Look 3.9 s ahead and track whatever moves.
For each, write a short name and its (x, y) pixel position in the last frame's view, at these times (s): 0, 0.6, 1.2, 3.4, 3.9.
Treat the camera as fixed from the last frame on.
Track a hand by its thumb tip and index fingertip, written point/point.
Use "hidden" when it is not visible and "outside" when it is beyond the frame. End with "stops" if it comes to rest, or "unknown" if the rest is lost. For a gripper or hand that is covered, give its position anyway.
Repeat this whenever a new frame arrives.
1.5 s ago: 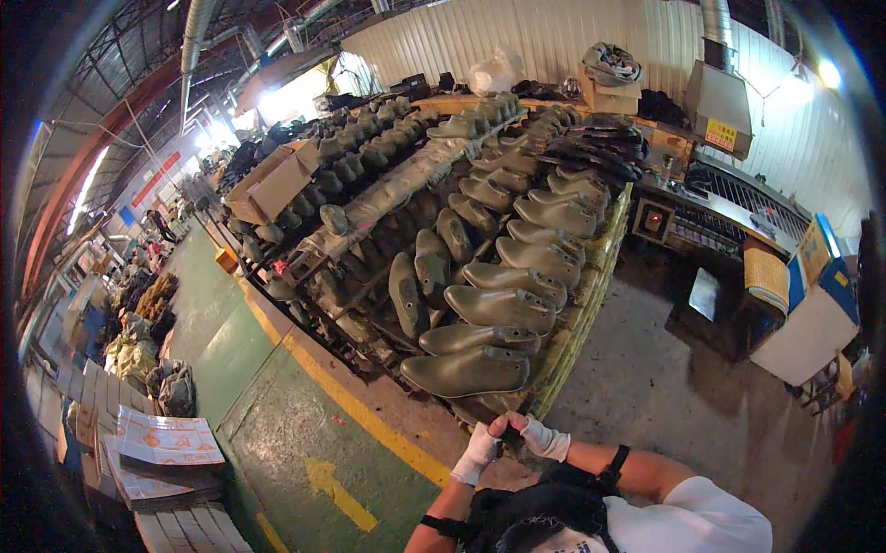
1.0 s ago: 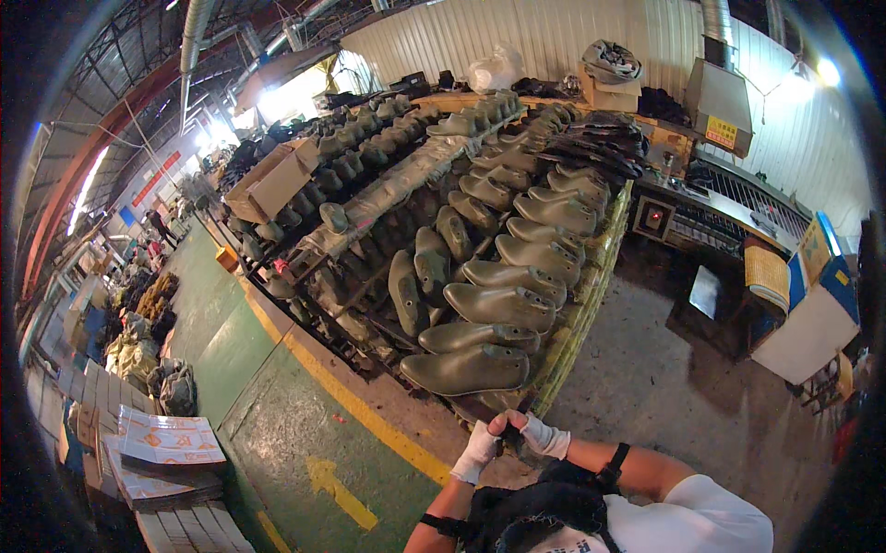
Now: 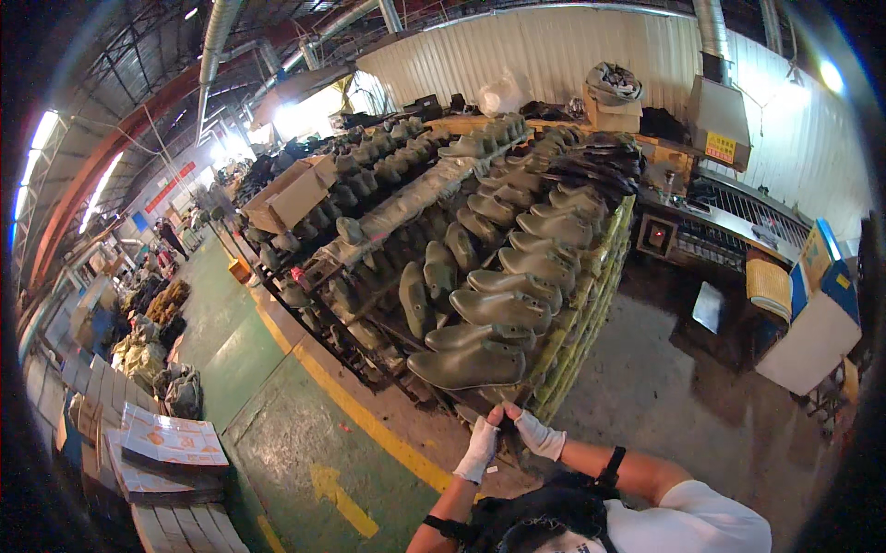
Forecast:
left hand: (496, 408)/(508, 406) (506, 411)/(521, 412) (505, 417)/(515, 423) (527, 482)/(528, 480) (626, 415)/(622, 422)
right hand: (508, 409)/(494, 406) (517, 413)/(501, 419) (506, 426)/(492, 425) outside (677, 543)/(668, 544)

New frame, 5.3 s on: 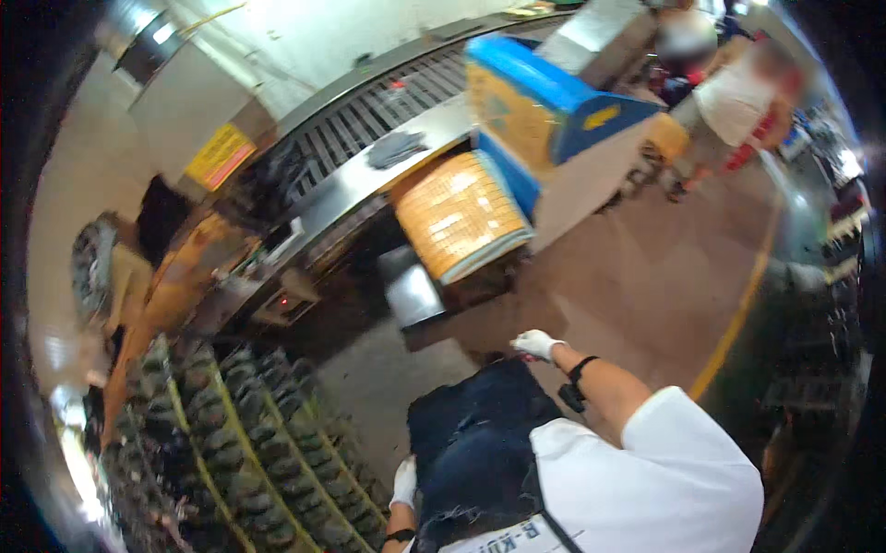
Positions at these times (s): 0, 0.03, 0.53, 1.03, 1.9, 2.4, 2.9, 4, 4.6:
left hand: (412, 469)/(410, 470) (409, 462)/(406, 464) (403, 418)/(404, 432) (346, 409)/(356, 412) (396, 381)/(404, 386) (452, 308)/(455, 306) (434, 270)/(447, 271) (396, 308)/(406, 313) (457, 339)/(461, 340)
right hand: (507, 349)/(512, 356) (502, 351)/(508, 357) (508, 372)/(530, 377) (453, 344)/(454, 349) (371, 216)/(376, 218) (346, 211)/(348, 198) (334, 217)/(337, 199) (353, 223)/(351, 223) (341, 214)/(331, 223)

